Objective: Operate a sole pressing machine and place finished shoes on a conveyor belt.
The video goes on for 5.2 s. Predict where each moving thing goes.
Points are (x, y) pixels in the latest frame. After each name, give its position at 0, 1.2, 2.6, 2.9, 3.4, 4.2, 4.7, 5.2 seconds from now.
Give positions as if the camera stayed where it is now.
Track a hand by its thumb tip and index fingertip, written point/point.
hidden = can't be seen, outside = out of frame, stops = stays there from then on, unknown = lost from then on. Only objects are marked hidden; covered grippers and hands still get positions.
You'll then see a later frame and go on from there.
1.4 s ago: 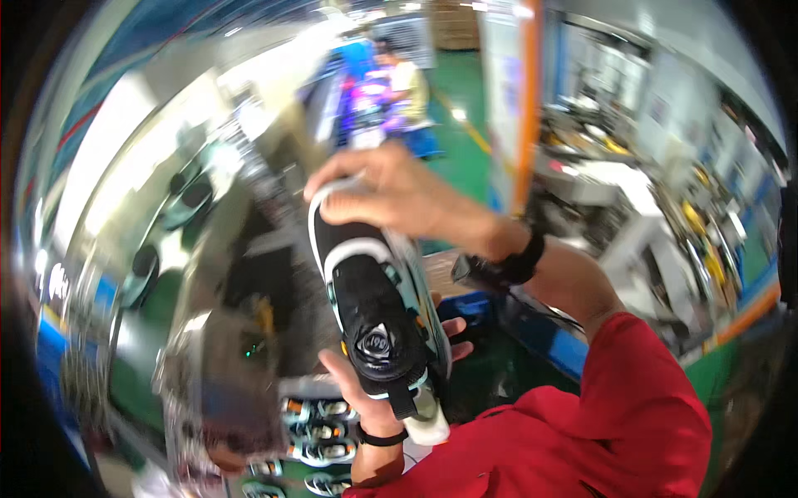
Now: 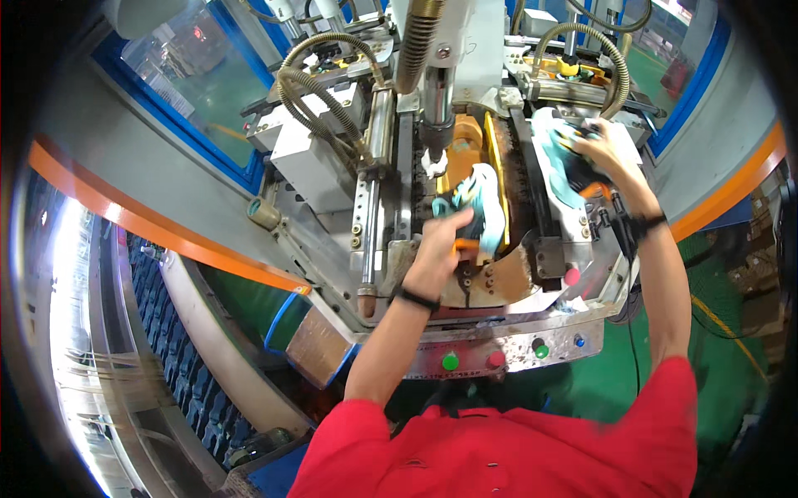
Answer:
black and teal sneaker: (570, 159) (463, 194) hidden hidden hidden hidden hidden hidden
black and teal sneaker: (474, 212) outside outside hidden hidden hidden hidden hidden
black and teal sneaker: hidden hidden hidden outside (332, 488) (642, 268) (550, 158) (461, 175)
black and teal sneaker: hidden hidden hidden hidden hidden (479, 168) (470, 232) (335, 429)
left hand: (471, 212)/(475, 213) outside outside outside (345, 495)/(312, 463) (501, 180)/(471, 180) (463, 244)/(461, 236) (339, 458)/(330, 444)
right hand: (576, 146)/(587, 133) (422, 322)/(418, 316) unknown

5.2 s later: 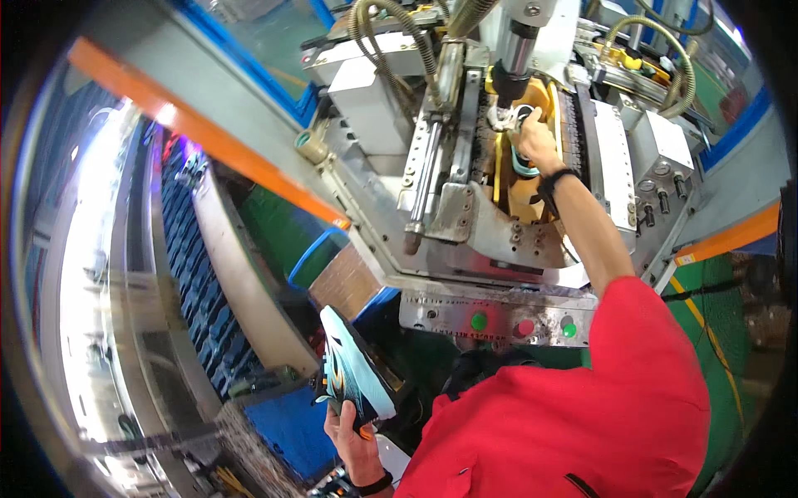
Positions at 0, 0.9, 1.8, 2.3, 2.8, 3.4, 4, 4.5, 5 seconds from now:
black and teal sneaker: (353, 371) outside outside hidden hidden hidden hidden hidden hidden
black and teal sneaker: hidden outside outside outside outside (579, 277) (678, 234) (539, 136) (519, 157)
black and teal sneaker: hidden hidden hidden hidden hidden (621, 186) (525, 128) (449, 264) (374, 402)
left hand: (350, 402)/(343, 386) outside outside outside outside/(244, 490) (541, 296)/(507, 244) (535, 144)/(513, 135) (434, 307)/(431, 285) (391, 418)/(386, 409)
right hand: (522, 134)/(541, 111) (262, 368)/(256, 365) outside/(163, 489) outside (206, 487)/outside (580, 286)/(591, 244) (686, 251)/(700, 228) (539, 122)/(551, 111) (485, 238)/(478, 224)

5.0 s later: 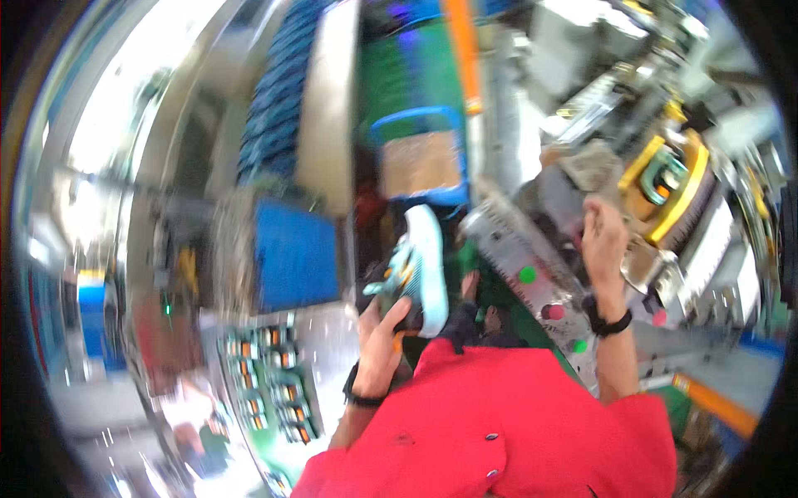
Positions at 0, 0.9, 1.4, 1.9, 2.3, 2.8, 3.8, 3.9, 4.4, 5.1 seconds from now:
black and teal sneaker: (411, 274) (296, 378) (285, 367) (290, 372) (286, 377) stops
black and teal sneaker: hidden (114, 314) (111, 310) (107, 305) (104, 302) (212, 304) (714, 345) (721, 336) (667, 177) (664, 191)
black and teal sneaker: hidden hidden hidden hidden hidden hidden (670, 172) (669, 172) (511, 211) (367, 361)
left hand: (403, 303)/(402, 291) (301, 378)/(303, 381) (301, 359)/(293, 369) (300, 359)/(296, 372) (256, 367)/(261, 358) (210, 305)/(252, 275) (671, 184)/(661, 165) (671, 182)/(663, 168) (469, 242)/(473, 211) (368, 371)/(368, 369)
right hand: (591, 212)/(594, 197) (258, 154)/(256, 143) unknown

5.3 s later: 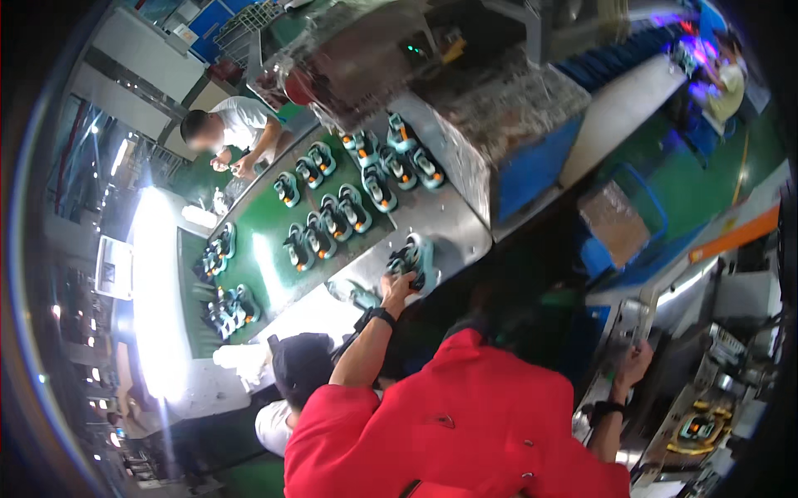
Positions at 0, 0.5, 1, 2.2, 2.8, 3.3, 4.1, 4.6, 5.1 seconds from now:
black and teal sneaker: (413, 263) (402, 255) (358, 225) hidden hidden hidden hidden hidden (326, 158)
black and teal sneaker: hidden outside outside (441, 23) (692, 427) outside (691, 420) (699, 429) hidden
black and teal sneaker: hidden hidden hidden hidden (690, 487) (700, 431) (699, 357) (601, 331) (414, 241)
left hand: (412, 277)/(406, 274) (400, 261)/(383, 258) (338, 212)/(341, 215) (423, 98)/(489, 116) (677, 414)/(697, 385) (685, 437)/(697, 413) (667, 347)/(669, 325) (571, 335)/(570, 319) (415, 249)/(415, 249)
right hand: (635, 345)/(641, 337) outside outside (531, 20)/outside (662, 426)/(683, 432) outside (699, 420)/(696, 434) (633, 365)/(637, 360) (671, 277)/(678, 269)

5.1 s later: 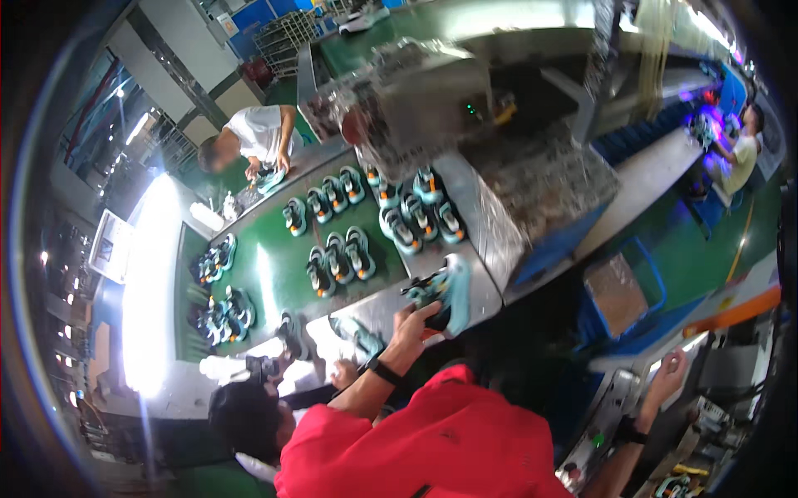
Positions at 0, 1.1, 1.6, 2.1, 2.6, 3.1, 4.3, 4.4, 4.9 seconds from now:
black and teal sneaker: (441, 296) (362, 175) stops
black and teal sneaker: (387, 193) (387, 193) (382, 214) (381, 243) hidden hidden hidden hidden (370, 249)
black and teal sneaker: hidden hidden hidden hidden (688, 336) outside (663, 483) stops
black and teal sneaker: hidden hidden hidden hidden outside outside (678, 400) (662, 387) (523, 363)
left hand: (439, 303)/(438, 301) (398, 178)/(372, 175) (384, 219)/(368, 216) (396, 249)/(376, 238) (671, 339)/(683, 324) outside/(662, 487) (650, 392)/(651, 376) (630, 378)/(630, 366) (502, 367)/(502, 365)

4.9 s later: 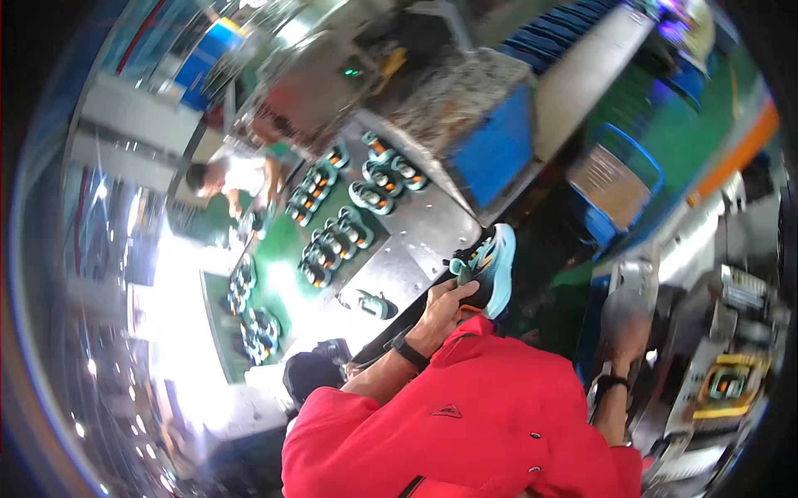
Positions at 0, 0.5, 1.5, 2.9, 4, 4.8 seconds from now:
black and teal sneaker: (486, 270) (359, 223) hidden hidden hidden hidden
black and teal sneaker: hidden outside outside (627, 152) hidden (737, 375)
black and teal sneaker: hidden hidden hidden (737, 404) (741, 398) (638, 262)
left hand: (472, 281)/(476, 281) (367, 225)/(366, 227) (339, 223)/(337, 223) (580, 138)/(624, 158) (726, 387)/(724, 385) (578, 269)/(579, 255)
right hand: (633, 321)/(635, 315) (612, 86)/(610, 76) outside (697, 171)/(699, 155) unknown

